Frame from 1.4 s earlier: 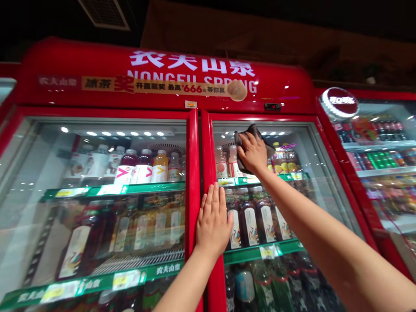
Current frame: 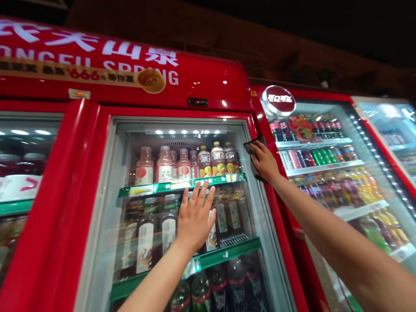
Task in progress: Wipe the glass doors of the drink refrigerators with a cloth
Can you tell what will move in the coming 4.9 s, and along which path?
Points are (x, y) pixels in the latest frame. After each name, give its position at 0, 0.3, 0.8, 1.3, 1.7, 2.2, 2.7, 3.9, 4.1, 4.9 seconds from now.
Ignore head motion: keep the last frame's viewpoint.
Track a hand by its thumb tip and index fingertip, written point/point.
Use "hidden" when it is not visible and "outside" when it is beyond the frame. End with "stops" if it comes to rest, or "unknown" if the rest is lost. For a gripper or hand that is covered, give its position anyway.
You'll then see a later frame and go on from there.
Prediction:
dark gray cleaning cloth: (257, 158) (262, 182) (254, 160) (219, 165) (195, 178) (100, 166) (111, 208) (170, 176) (184, 180) (217, 174)
left hand: (215, 210)/(214, 188) (219, 208)/(219, 187) (218, 210)/(218, 187) (203, 225)/(198, 199) (126, 255)/(126, 224) (95, 273)/(75, 241) (71, 300)/(32, 273) (120, 257)/(98, 230) (130, 250)/(108, 225) (174, 240)/(161, 215)
right hand: (251, 157)/(249, 147) (256, 181)/(252, 167) (242, 161)/(242, 149) (205, 172)/(203, 158) (176, 187)/(177, 170) (82, 169)/(74, 155) (90, 223)/(79, 203) (154, 193)/(151, 175) (168, 190)/(166, 172) (204, 183)/(201, 166)

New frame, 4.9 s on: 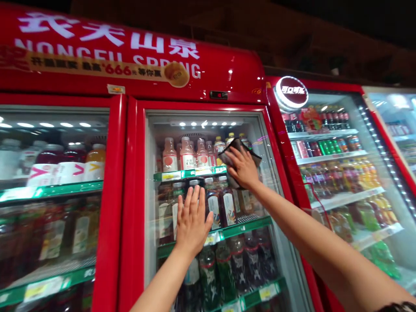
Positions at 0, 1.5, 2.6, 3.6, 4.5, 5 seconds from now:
dark gray cleaning cloth: (239, 160) (265, 196) (230, 221) (141, 197) (147, 215) (147, 271)
left hand: (210, 211)/(204, 190) (225, 217)/(224, 197) (154, 256)/(144, 233) (88, 268)/(62, 239) (160, 221)/(147, 197) (154, 262)/(156, 236)
right hand: (228, 168)/(224, 154) (256, 206)/(248, 190) (221, 235)/(212, 217) (128, 203)/(127, 181) (228, 210)/(221, 202) (235, 222)/(229, 209)

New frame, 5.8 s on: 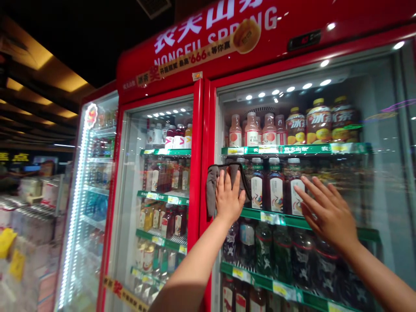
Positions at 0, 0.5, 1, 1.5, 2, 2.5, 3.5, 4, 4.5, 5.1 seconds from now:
dark gray cleaning cloth: (226, 189) (250, 186) (273, 267) (225, 172) (234, 198) (258, 199) (297, 168) (360, 173) (405, 194) (395, 205)
left hand: (242, 191)/(240, 172) (263, 182)/(269, 170) (239, 213)/(241, 204) (244, 185)/(244, 161) (251, 210)/(246, 184) (280, 216)/(274, 186) (325, 179)/(326, 153) (404, 196)/(414, 161) outside outside
right hand: (302, 205)/(296, 188) (310, 202)/(303, 186) unknown

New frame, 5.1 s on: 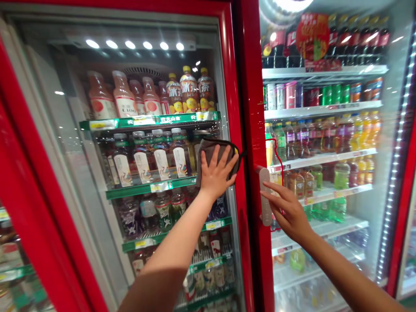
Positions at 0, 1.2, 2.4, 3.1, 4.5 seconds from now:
dark gray cleaning cloth: (218, 162) (129, 172) (93, 210) (53, 225) (100, 257)
left hand: (236, 177)/(240, 158) (156, 189)/(152, 167) (114, 216)/(112, 196) (81, 231)/(80, 211) (128, 256)/(104, 244)
right hand: (272, 203)/(259, 193) (217, 215)/(204, 200) (155, 204)/(133, 194) (154, 206)/(133, 195) (157, 206)/(140, 193)

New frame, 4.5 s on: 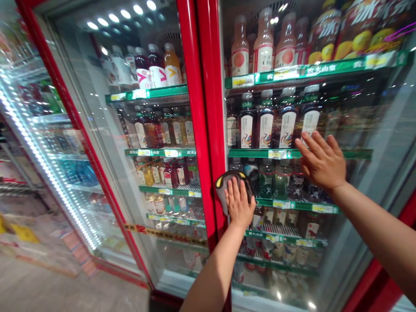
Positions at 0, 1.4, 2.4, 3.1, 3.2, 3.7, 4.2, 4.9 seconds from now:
dark gray cleaning cloth: (234, 191) (263, 205) (332, 187) (369, 204) (385, 178) (378, 200) (335, 205) (262, 196)
left hand: (250, 198)/(242, 182) (269, 220)/(286, 212) (344, 204)/(369, 190) (382, 221)/outside (401, 207)/outside (390, 221)/outside (341, 220)/(369, 216) (284, 204)/(280, 188)
right hand: (298, 161)/(296, 141) (369, 209)/(348, 197) outside/(394, 218) outside outside outside outside (397, 230)/(384, 209)

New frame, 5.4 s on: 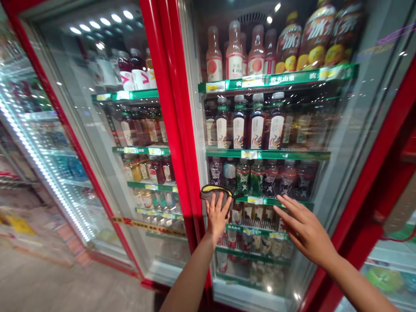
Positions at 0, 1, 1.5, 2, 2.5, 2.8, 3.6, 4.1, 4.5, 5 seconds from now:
dark gray cleaning cloth: (216, 201) (195, 212) (196, 216) (203, 217) (217, 229) (228, 213) (255, 221) (285, 223) (324, 216) (337, 217)
left hand: (228, 209)/(230, 196) (198, 221)/(206, 208) (199, 220)/(207, 208) (210, 222)/(214, 212) (224, 229)/(224, 222) (240, 217)/(240, 209) (257, 227)/(267, 222) (288, 231)/(304, 228) (331, 230)/(350, 225) (343, 237)/(356, 228)
right hand: (286, 223)/(274, 207) (265, 244)/(254, 230) (273, 242)/(260, 232) (275, 246)/(266, 242) (277, 253)/(276, 249) (276, 248)/(275, 246) (300, 242)/(297, 241) (314, 245)/(315, 242) (359, 270)/(360, 262) (384, 293)/(380, 278)

